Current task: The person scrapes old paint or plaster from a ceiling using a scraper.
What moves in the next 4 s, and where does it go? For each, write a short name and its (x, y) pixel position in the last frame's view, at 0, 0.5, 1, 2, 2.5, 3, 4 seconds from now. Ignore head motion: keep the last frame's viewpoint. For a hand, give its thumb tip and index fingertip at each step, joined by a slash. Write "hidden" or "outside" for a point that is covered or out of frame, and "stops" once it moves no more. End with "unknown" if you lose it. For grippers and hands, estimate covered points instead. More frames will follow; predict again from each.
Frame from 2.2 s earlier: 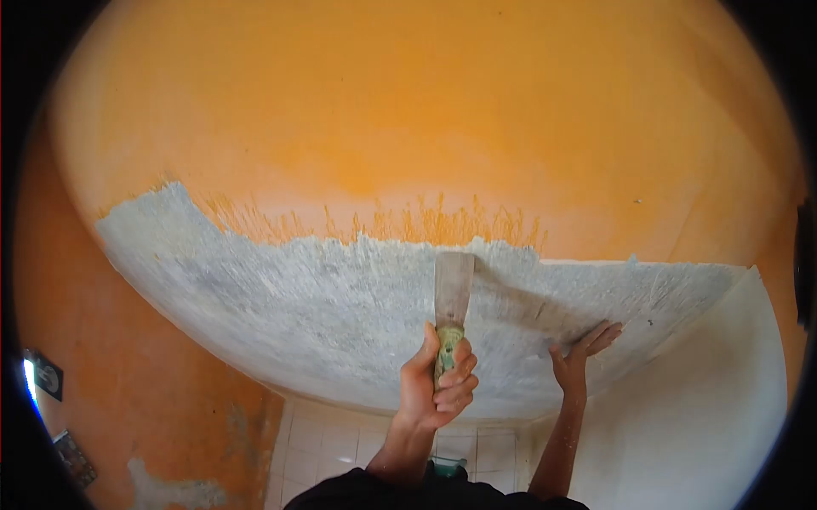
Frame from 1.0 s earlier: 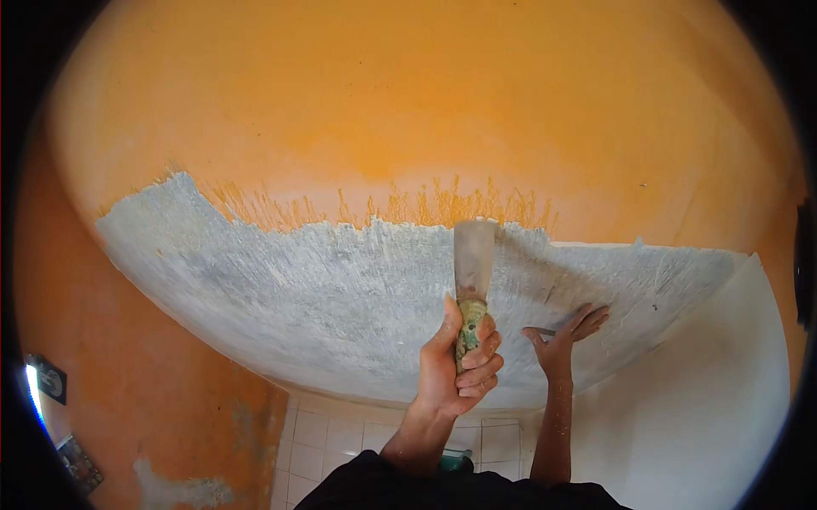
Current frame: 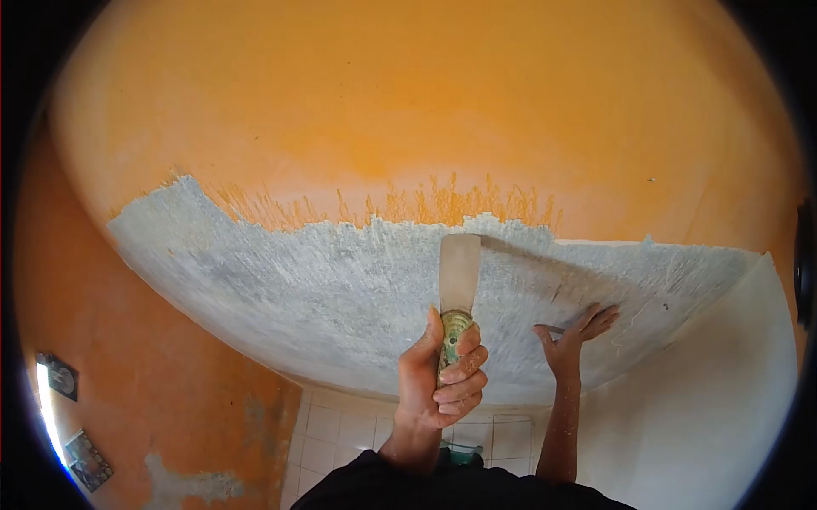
metal scraper with green handle: (456, 310) (457, 305) (451, 307) (441, 268) (445, 292) (438, 302) (428, 294)
left hand: (428, 309)/(461, 346) (430, 306)/(462, 342) (421, 303)/(455, 338) (409, 287)/(449, 324) (417, 297)/(449, 335) (410, 301)/(444, 336) (400, 301)/(432, 338)

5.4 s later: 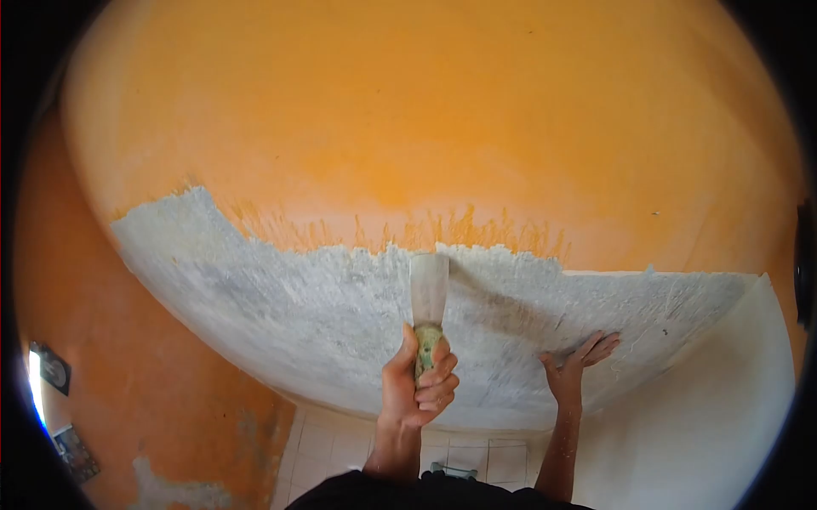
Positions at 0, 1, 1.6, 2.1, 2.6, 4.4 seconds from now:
metal scraper with green handle: (428, 321) (418, 325) (407, 323) (405, 323) (408, 323) (377, 318)
left hand: (398, 322)/(431, 358) (391, 325)/(415, 364) (384, 326)/(408, 362) (382, 325)/(405, 361) (386, 326)/(407, 362) (354, 321)/(378, 353)

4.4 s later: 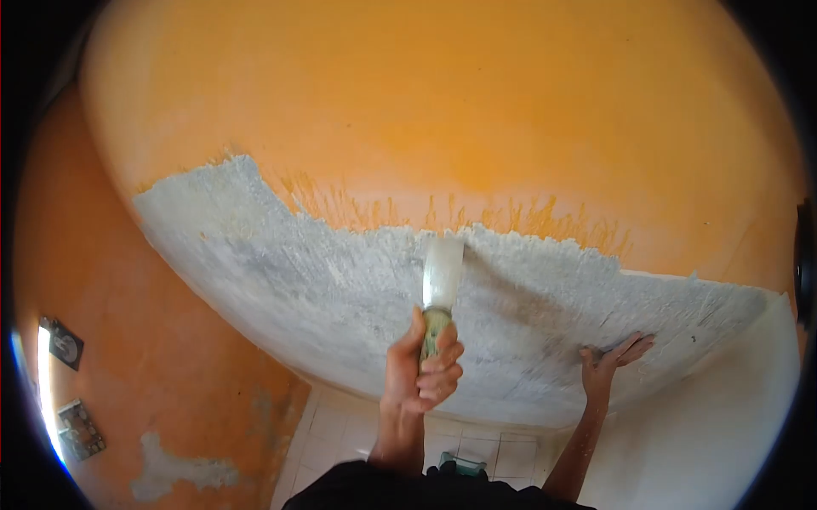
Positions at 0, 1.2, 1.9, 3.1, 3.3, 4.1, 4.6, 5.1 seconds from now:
metal scraper with green handle: (438, 306) (444, 298) (430, 301) (410, 298) (407, 298) (406, 298) (428, 308) (446, 295)
left hand: (412, 307)/(439, 343) (413, 300)/(442, 338) (405, 304)/(429, 340) (389, 299)/(406, 337) (385, 295)/(400, 335) (384, 297)/(405, 335) (404, 304)/(428, 340) (421, 299)/(454, 334)
right hand: (584, 348)/(643, 332) (535, 354)/(610, 340) (540, 353)/(611, 338) unknown

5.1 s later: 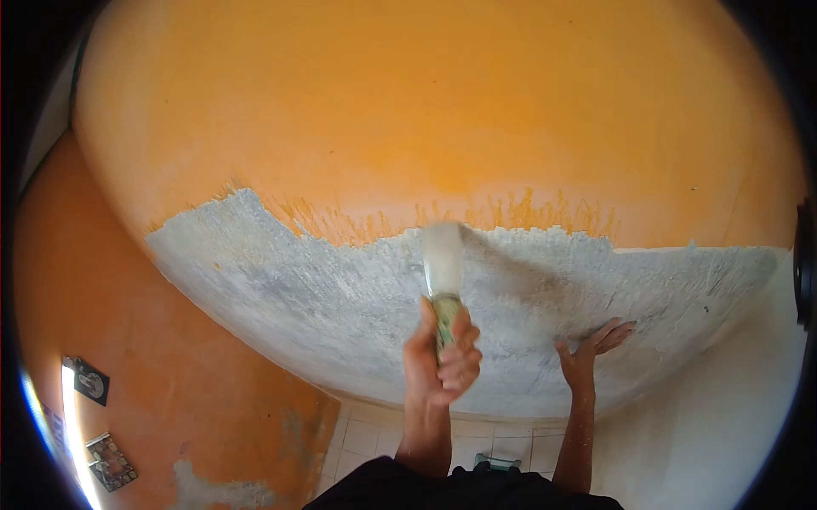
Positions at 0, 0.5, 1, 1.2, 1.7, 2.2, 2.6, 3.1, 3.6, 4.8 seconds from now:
metal scraper with green handle: (443, 295) (470, 300) (482, 302) (489, 305) (506, 305) (510, 278) (535, 311) (553, 307) (565, 277) (594, 307)
left hand: (421, 301)/(453, 330) (445, 306)/(475, 338) (454, 307)/(490, 338) (463, 313)/(497, 344) (481, 311)/(519, 342) (483, 293)/(524, 324) (504, 316)/(542, 344) (522, 313)/(561, 344) (536, 291)/(579, 321) (416, 335)/(389, 313)

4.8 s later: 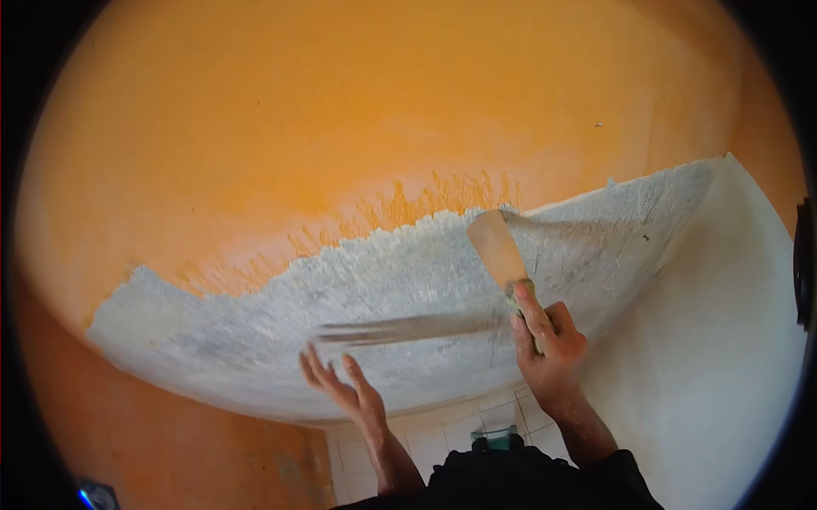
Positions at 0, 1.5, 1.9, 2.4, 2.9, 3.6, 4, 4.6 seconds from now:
metal scraper with green handle: (516, 280) (502, 284) (490, 276) (481, 290) (488, 290) (486, 286) (490, 290) (492, 282)
left hand: (345, 360)/(313, 345) (353, 333)/(304, 338) (356, 332)/(306, 337) unknown
right hand: (513, 321)/(519, 289) (503, 334)/(505, 298) (493, 322)/(494, 281) (483, 332)/(488, 296) (488, 331)/(495, 293) (484, 331)/(488, 295) (489, 330)/(496, 294) (489, 326)/(497, 288)

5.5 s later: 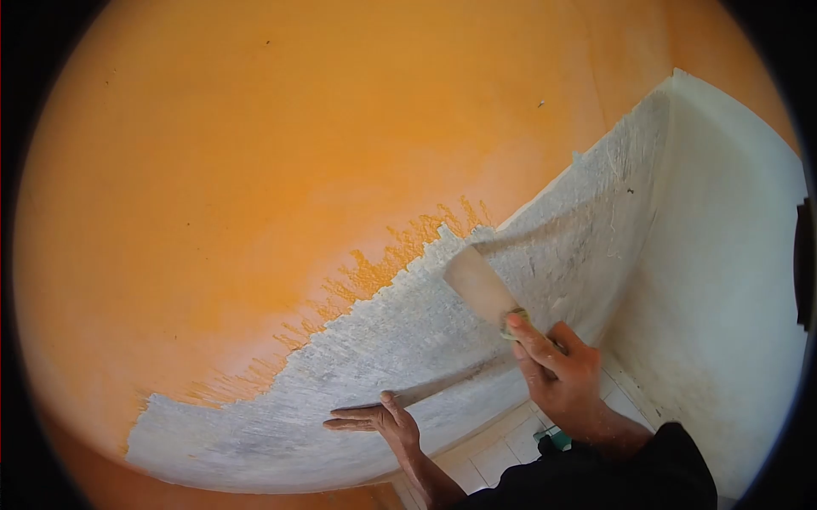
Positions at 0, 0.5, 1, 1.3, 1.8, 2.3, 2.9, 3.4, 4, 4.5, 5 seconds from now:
metal scraper with green handle: (509, 316) (524, 298) (525, 296) (514, 282) (518, 294) (518, 284) (522, 303) (520, 299) (521, 305) (516, 301) (513, 295)
right hand: (520, 351)/(515, 315) (536, 333)/(534, 293) (535, 325)/(531, 285) (526, 314)/(521, 269) (531, 329)/(526, 289) (533, 325)/(528, 281) (534, 338)/(529, 299) (534, 341)/(530, 300) (532, 346)/(527, 301) (528, 341)/(525, 300) (527, 336)/(523, 296)

